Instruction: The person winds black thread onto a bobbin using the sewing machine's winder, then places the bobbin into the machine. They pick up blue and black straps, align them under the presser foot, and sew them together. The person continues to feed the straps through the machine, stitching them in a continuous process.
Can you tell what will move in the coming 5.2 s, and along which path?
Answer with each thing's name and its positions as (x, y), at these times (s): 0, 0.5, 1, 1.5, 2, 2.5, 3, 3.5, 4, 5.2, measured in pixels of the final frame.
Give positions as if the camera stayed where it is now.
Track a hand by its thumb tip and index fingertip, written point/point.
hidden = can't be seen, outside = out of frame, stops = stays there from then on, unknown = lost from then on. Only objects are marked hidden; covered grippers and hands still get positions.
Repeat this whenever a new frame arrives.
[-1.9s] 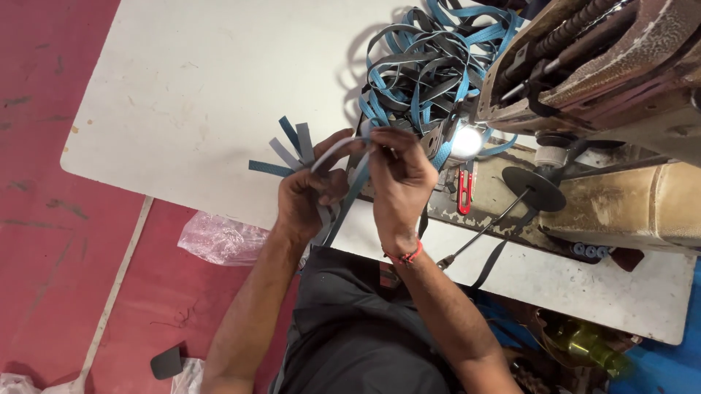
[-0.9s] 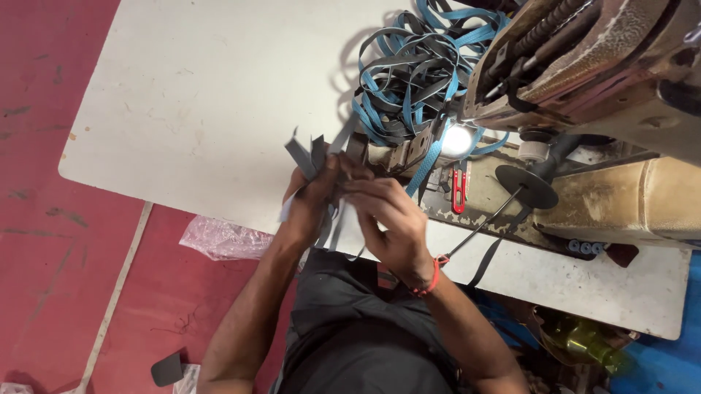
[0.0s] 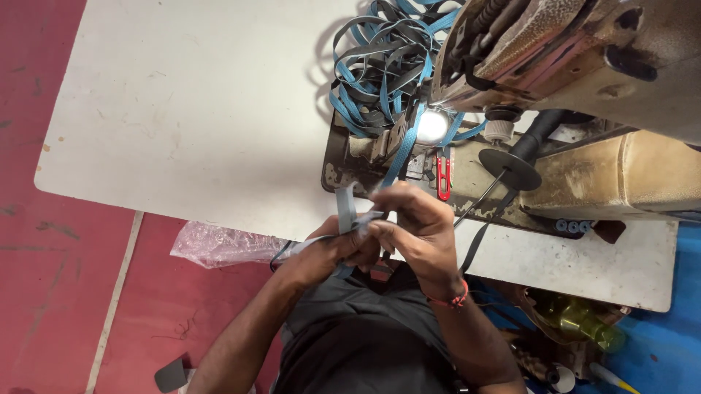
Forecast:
bunch of blue-grey straps: (349, 217) (349, 217) (290, 191) (381, 151) (381, 153) (386, 165) (387, 170) (388, 164) (389, 160) (337, 187)
blue strap: (403, 151) (403, 151) (403, 151) (407, 155) (405, 163) (416, 138) (417, 137) (418, 131) (418, 125) (421, 111)
black tape: (362, 204) (362, 204) (362, 204) (420, 208) (415, 212) (413, 217) (409, 219) (400, 220) (397, 220) (394, 213)
left hand: (369, 223)/(378, 246) (361, 220)/(366, 242) (338, 195)/(302, 203) (404, 149)/(395, 136) (399, 153)/(400, 163) (400, 167)/(403, 157) (402, 168)/(402, 172) (400, 162)/(401, 153) (407, 155)/(403, 142) (360, 187)/(372, 214)
right hand: (372, 227)/(372, 201) (371, 223)/(373, 203) (426, 171)/(423, 156) (408, 163)/(400, 153) (408, 162)/(399, 153) (410, 161)/(400, 156) (410, 162)/(401, 152) (410, 164)/(400, 156) (412, 166)/(404, 159) (409, 213)/(409, 208)

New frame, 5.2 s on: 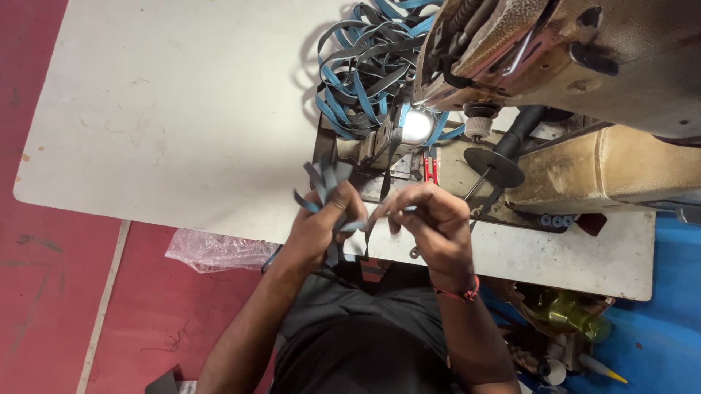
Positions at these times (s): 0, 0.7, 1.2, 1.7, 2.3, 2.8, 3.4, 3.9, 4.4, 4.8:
bunch of blue-grey straps: (326, 190) (348, 178) (370, 157) (383, 158) (382, 170) (371, 171) stops
blue strap: (378, 218) (386, 212) (392, 176) (397, 133) (402, 135) (400, 143) stops
black tape: (378, 208) (378, 208) (377, 220) (376, 247) (375, 236) (377, 229) (384, 222) stops
left hand: (349, 190)/(361, 216) (378, 180)/(383, 179) (394, 148)/(393, 148) (390, 152)/(385, 145) (389, 171)/(390, 139) (392, 173)/(394, 143) stops
right hand: (397, 214)/(396, 209) (395, 187)/(395, 181) (394, 169)/(384, 164) (386, 172)/(379, 165) (392, 172)/(382, 170) (397, 160)/(384, 157) stops

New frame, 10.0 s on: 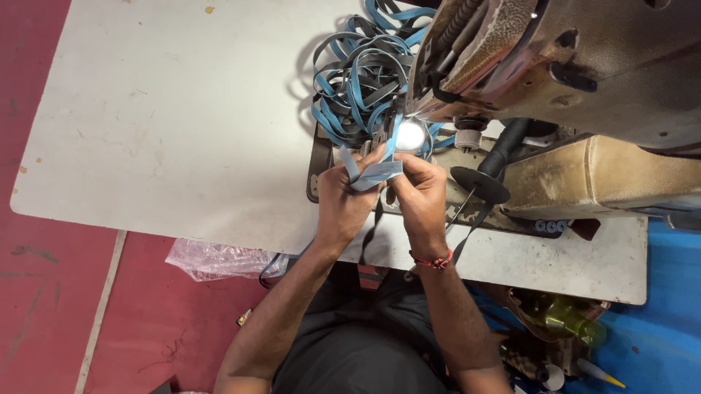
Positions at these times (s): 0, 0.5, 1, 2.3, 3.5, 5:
left hand: (383, 175)/(385, 142) (386, 175)/(384, 143) (384, 174)/(383, 143) (385, 172)/(387, 144) (385, 174)/(387, 143) (389, 162)/(389, 141)

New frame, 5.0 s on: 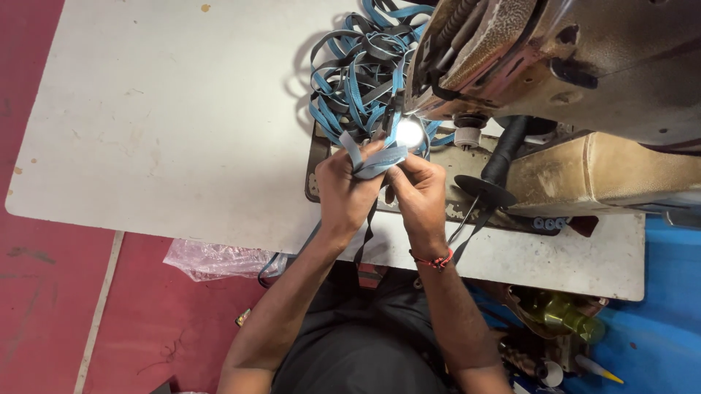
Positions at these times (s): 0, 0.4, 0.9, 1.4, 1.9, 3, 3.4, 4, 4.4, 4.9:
bunch of blue-grey straps: (370, 164) (369, 160) (336, 182) (351, 204) (352, 197) (317, 188) (291, 164) (341, 190) (354, 155) (353, 143)
blue strap: (393, 134) (392, 128) (392, 118) hidden hidden hidden hidden hidden hidden hidden
blue strap: hidden hidden hidden hidden hidden (344, 237) (329, 278) (371, 211) (383, 179) (383, 175)
black tape: (370, 221) (370, 221) (358, 250) (358, 250) (358, 250) (358, 250) (358, 250) (358, 250) (367, 231) (366, 229)
left hand: (385, 160)/(385, 139) (386, 155)/(386, 144) (357, 175)/(371, 190) (364, 214)/(371, 217) (373, 211)/(382, 212) (311, 174)/(320, 205) (279, 151)/(289, 185) (371, 184)/(370, 188) (385, 153)/(389, 160) (384, 143)/(384, 147)
right hand: (387, 164)/(376, 167) (386, 164)/(376, 160) (406, 173)/(409, 160) (373, 197)/(372, 170) (368, 209)/(372, 191) (434, 259)/(426, 252) (413, 364)/(409, 358) (382, 188)/(380, 181) (388, 169)/(376, 160) (383, 167)/(372, 166)

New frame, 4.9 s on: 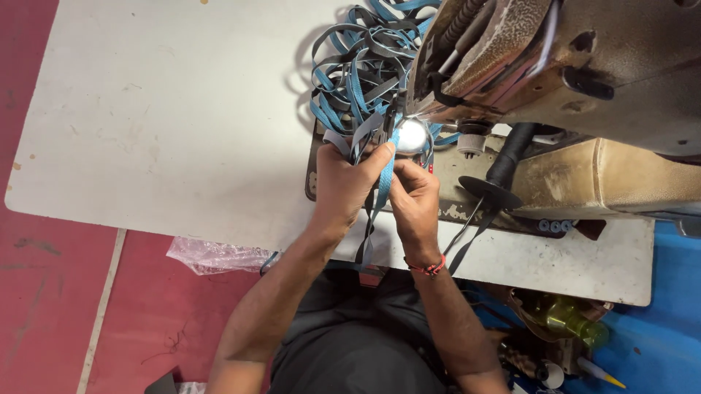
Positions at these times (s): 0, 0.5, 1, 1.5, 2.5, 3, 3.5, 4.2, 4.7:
bunch of blue-grey straps: (356, 146) (367, 159) (368, 167) (369, 175) stops
blue strap: (386, 178) (393, 148) stops
left hand: (387, 146)/(387, 150) (385, 151)/(383, 143) (389, 165)/(388, 143) (392, 175)/(389, 141) (387, 172)/(389, 142) (381, 178)/(388, 139) stops

